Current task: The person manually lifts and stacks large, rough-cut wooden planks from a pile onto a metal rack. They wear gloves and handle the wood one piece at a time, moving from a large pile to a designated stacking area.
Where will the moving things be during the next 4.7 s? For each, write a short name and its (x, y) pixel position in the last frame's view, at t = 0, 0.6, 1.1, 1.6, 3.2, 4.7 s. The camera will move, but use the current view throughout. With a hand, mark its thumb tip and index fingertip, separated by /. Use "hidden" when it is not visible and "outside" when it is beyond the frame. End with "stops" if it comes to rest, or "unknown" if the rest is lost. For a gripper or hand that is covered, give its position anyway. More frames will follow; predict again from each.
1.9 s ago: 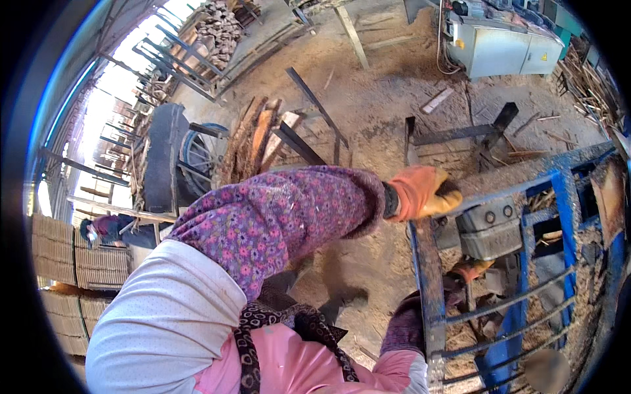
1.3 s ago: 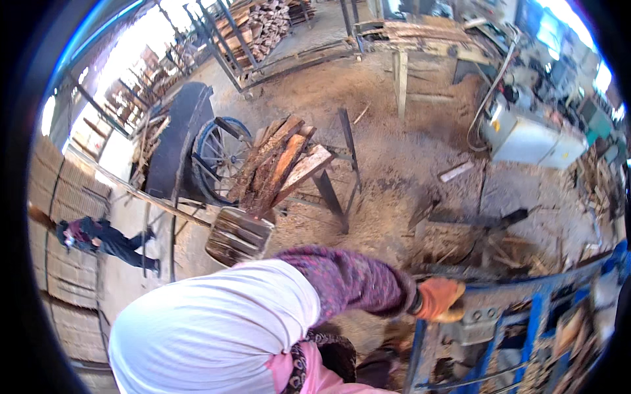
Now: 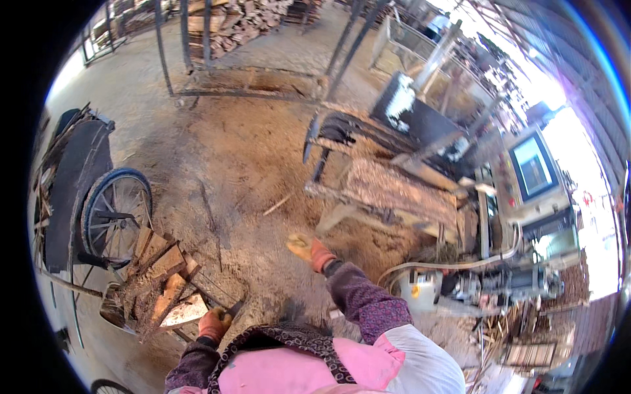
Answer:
empty metal rack with tall posts: (251, 84) (251, 84) (251, 84) (289, 12) (365, 11) (357, 28)
left hand: (229, 318)/(223, 315) (207, 205)/(202, 208) (219, 98)/(215, 101) (223, 94)/(220, 97) (330, 40)/(327, 42) (341, 14)/(339, 16)
right hand: (284, 249)/(287, 241) (302, 105)/(303, 101) (344, 29)/(352, 27) (374, 5)/(386, 9) (401, 11)/(403, 11) (390, 24)/(391, 26)

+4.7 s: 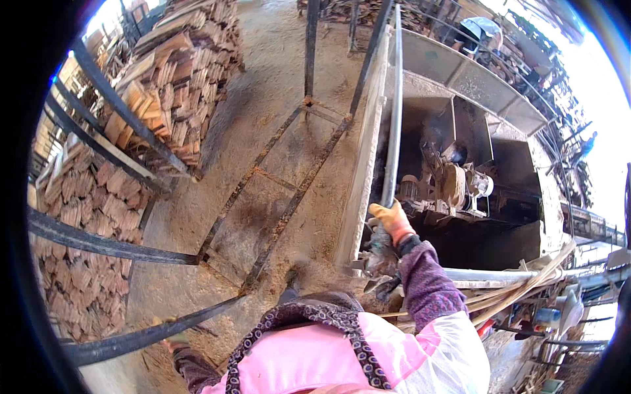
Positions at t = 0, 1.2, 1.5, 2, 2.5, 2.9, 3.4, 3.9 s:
empty metal rack with tall posts: (274, 187) (214, 161) (214, 161) hidden hidden hidden hidden hidden
metal rack loaded with wood slabs: (87, 236) (87, 236) (87, 236) (87, 236) (65, 226) (64, 239) (65, 247) (64, 240)
left hand: (159, 319)/(162, 312) (186, 300)/(188, 308) (165, 303)/(170, 308) (56, 256)/(52, 267) unknown
right hand: (373, 206)/(381, 198) (332, 174)/(349, 165) (177, 161)/(185, 154) (102, 128)/(104, 131) (95, 147)/(96, 141) (86, 169)/(87, 165) (89, 189)/(90, 187) (95, 184)/(98, 182)

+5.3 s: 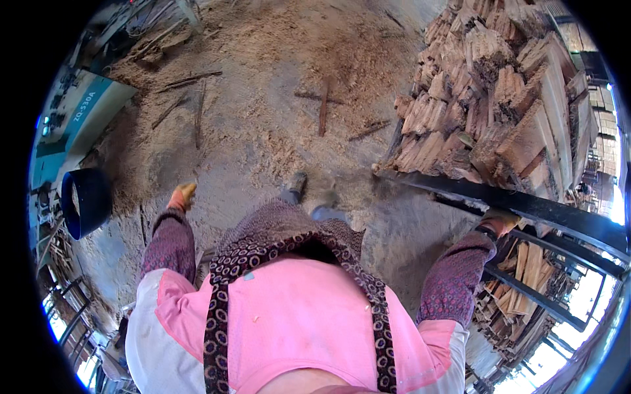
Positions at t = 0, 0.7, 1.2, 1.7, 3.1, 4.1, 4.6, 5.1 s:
metal rack loaded with wood slabs: (488, 103) (474, 88) (466, 80) (473, 124) (474, 87) stops
orange-brown bark-edged plank: hidden hidden hidden hidden (547, 40) outside outside outside
left hand: (190, 193)/(189, 192) (124, 173)/(127, 172) (153, 66)/(153, 71) outside unknown
right hand: (498, 192)/(505, 183) (485, 172)/(479, 151) (473, 125)/(466, 112) (449, 142)/(449, 140) unknown

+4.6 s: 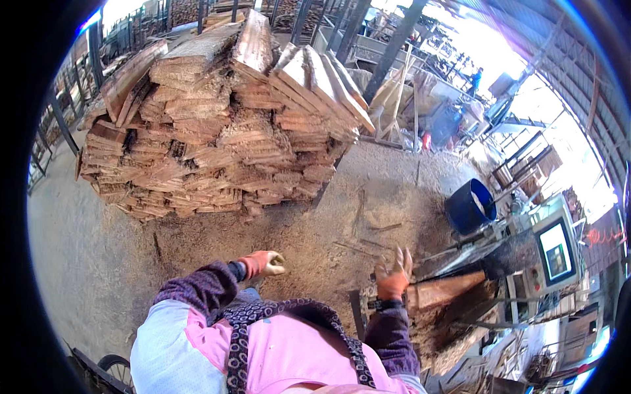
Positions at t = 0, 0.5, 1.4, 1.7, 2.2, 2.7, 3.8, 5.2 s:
narrow bark-edged plank: (349, 87) (347, 71) (345, 70) (364, 98) (438, 206) (450, 290) (456, 227) hidden
pair of pale planks: (325, 87) (325, 87) (325, 87) (325, 87) (325, 87) (325, 87) (353, 133) (454, 268)
left hand: (283, 272)/(283, 262) (254, 242)/(257, 235) (303, 205)/(311, 201) (345, 133)/(363, 143) (408, 251)/(412, 244) (384, 294)/(393, 285) (336, 114)/(359, 117) (345, 249)/(343, 248)
right hand: (384, 257)/(405, 245) (341, 127)/(360, 95) (355, 95)/(361, 98) (369, 166)/(382, 147) (422, 256)/(435, 239) (439, 298)/(441, 299) (372, 192)/(379, 166) (397, 223)/(420, 211)

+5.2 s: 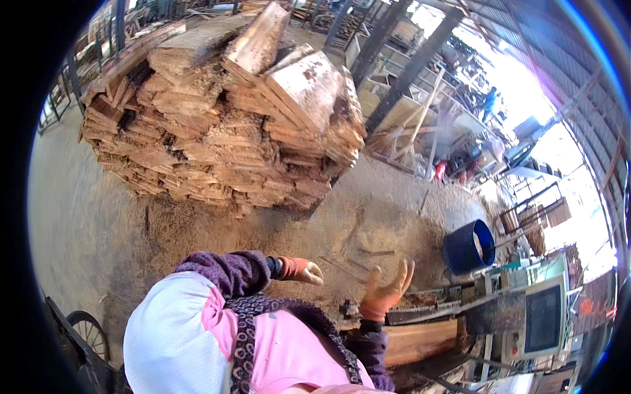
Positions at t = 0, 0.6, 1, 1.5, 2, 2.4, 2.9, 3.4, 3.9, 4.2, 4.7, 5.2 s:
bunch of rough-cut planks: (304, 91) (331, 93) (377, 205) (422, 355) (420, 338) (420, 338) (420, 338) hidden hidden hidden hidden hidden
reddish plank with dark bark edges: (258, 39) (258, 39) (258, 39) (258, 39) (258, 39) (264, 31) (335, 168) (401, 310) outside (434, 392) hidden hidden
tan plank with dark bark edges: hidden hidden hidden hidden hidden (263, 43) (374, 173) (427, 349) stops
thick bark-covered slab: hidden hidden (305, 95) (305, 95) (305, 95) (305, 95) (305, 95) (305, 95) (305, 95) (305, 95) (305, 95) (322, 108)
left hand: (320, 283)/(319, 281) (308, 150)/(329, 159) (351, 179)/(365, 179) (397, 363)/(427, 343) (309, 263)/(314, 248) (290, 202)/(300, 196) (340, 179)/(355, 179) (384, 292)/(392, 303) outside/(437, 384) (379, 356)/(394, 346) (322, 265)/(330, 251) (295, 155)/(291, 132)
right hand: (375, 271)/(404, 262) (309, 133)/(324, 93) (343, 321)/(387, 297) (409, 364)/(419, 362) (311, 220)/(336, 191) (255, 78)/(272, 46) (362, 277)/(357, 260) (416, 358)/(418, 350) outside outside (441, 309)/(463, 294) (323, 162)/(356, 141)

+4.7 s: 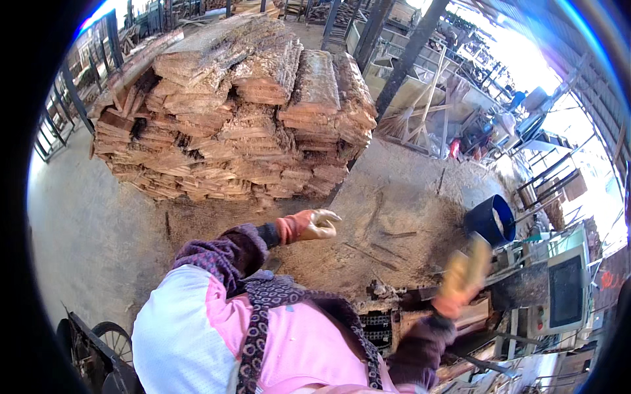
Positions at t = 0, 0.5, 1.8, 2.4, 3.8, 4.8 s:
thick bark-covered slab: (315, 87) (319, 90) (447, 297) (474, 320) hidden hidden
wide knotty wood slab: (271, 67) (271, 67) (271, 67) hidden (470, 319) (474, 266)
left hand: (331, 232)/(339, 218) (289, 125)/(282, 105) (446, 285)/(462, 277) (330, 272)/(335, 259) (460, 313)/(479, 290) (348, 90)/(342, 83)
right hand: (459, 262)/(481, 244) (320, 131)/(350, 106) (421, 327)/(429, 310) (457, 283)/(477, 285) (435, 348)/(461, 342) (354, 101)/(364, 99)

